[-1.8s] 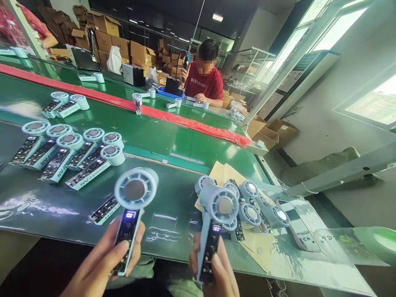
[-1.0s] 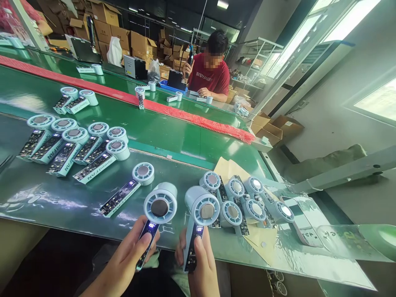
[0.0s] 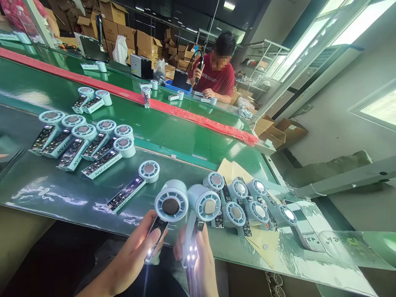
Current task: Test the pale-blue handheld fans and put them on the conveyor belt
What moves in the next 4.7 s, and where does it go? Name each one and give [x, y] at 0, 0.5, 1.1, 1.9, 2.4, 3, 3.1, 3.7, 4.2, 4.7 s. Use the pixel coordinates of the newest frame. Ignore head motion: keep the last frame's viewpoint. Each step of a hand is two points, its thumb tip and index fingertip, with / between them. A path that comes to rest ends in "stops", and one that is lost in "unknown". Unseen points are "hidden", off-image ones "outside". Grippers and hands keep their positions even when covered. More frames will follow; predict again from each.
pale-blue handheld fan: [165, 217] [176, 193] [173, 194] [203, 175] [209, 140] [212, 123] stops
pale-blue handheld fan: [199, 221] [199, 197] [188, 187] [195, 169] [211, 139] [220, 123] stops
pale-blue handheld fan: [134, 185] [134, 185] [134, 185] [136, 187] [167, 146] [168, 144] [167, 144] [169, 144] [169, 143] [172, 145]
left hand: [161, 223]/[168, 216] [171, 202]/[172, 213] [158, 214]/[161, 208] [125, 200]/[129, 191] [163, 146]/[167, 144] [164, 140]/[167, 142] [163, 140]/[166, 142] [165, 143]/[167, 141] [162, 141]/[166, 140] [165, 143]/[170, 143]
right hand: [200, 227]/[189, 229] [186, 218]/[192, 203] [174, 213]/[181, 198] [203, 177]/[212, 174] unknown

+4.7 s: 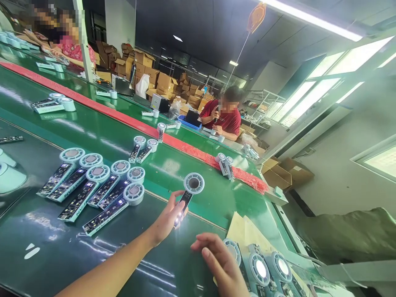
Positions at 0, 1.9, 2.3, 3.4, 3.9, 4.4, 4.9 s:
pale-blue handheld fan: [187, 196] [214, 156] stops
pale-blue handheld fan: [136, 148] [136, 148] [154, 149] [171, 295] outside outside outside
pale-blue handheld fan: [147, 150] [147, 150] [165, 150] [190, 269] outside [181, 288] [181, 288]
left hand: [183, 199]/[186, 196] [183, 203]/[185, 206] [184, 198]/[186, 201] outside/[171, 277] outside outside outside
right hand: [207, 242]/[199, 236] [197, 152]/[201, 151] [146, 164]/[158, 160] outside/[184, 281] outside outside outside

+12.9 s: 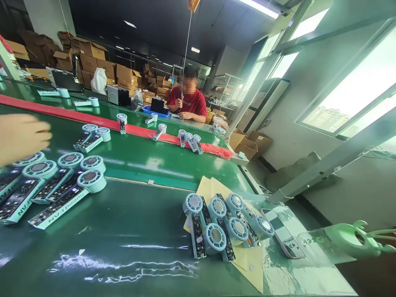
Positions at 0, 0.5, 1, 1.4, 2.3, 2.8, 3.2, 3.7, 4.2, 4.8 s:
pale-blue handheld fan: hidden [151, 268] [149, 265] [153, 273] [146, 255] [145, 252] [148, 252] [154, 238] [153, 230] [153, 229]
pale-blue handheld fan: hidden [204, 257] [186, 264] [191, 268] [185, 256] [185, 252] [185, 252] [182, 243] [176, 235] [170, 226]

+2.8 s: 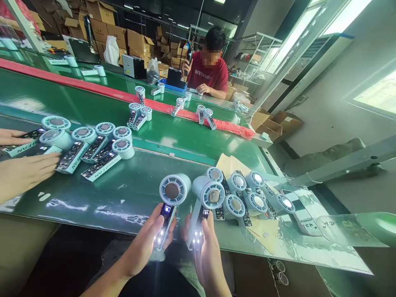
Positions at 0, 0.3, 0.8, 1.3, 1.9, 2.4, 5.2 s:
pale-blue handheld fan: [168, 208] [171, 208] [175, 199] [174, 193] [174, 192] [175, 192] [217, 119]
pale-blue handheld fan: [205, 210] [205, 211] [203, 204] [197, 197] [190, 191] [188, 185] [224, 121]
pale-blue handheld fan: [133, 114] [133, 114] [133, 114] [133, 114] [133, 114] [133, 114] [160, 107]
pale-blue handheld fan: [142, 118] [142, 118] [142, 118] [142, 118] [142, 118] [142, 118] [183, 105]
left hand: [163, 214]/[174, 223] [168, 214]/[175, 222] [172, 206]/[180, 210] [174, 201]/[179, 210] [178, 203]/[168, 209] [173, 199]/[169, 199] [165, 134]/[168, 142]

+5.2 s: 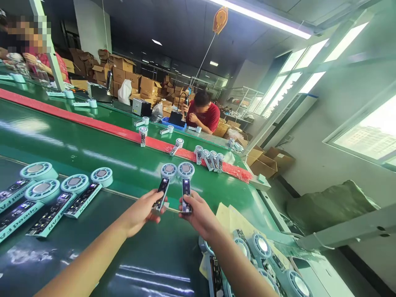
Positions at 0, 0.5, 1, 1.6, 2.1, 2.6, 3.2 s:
pale-blue handheld fan: [164, 185] [158, 258] outside outside stops
pale-blue handheld fan: [186, 185] [188, 268] outside outside outside outside outside

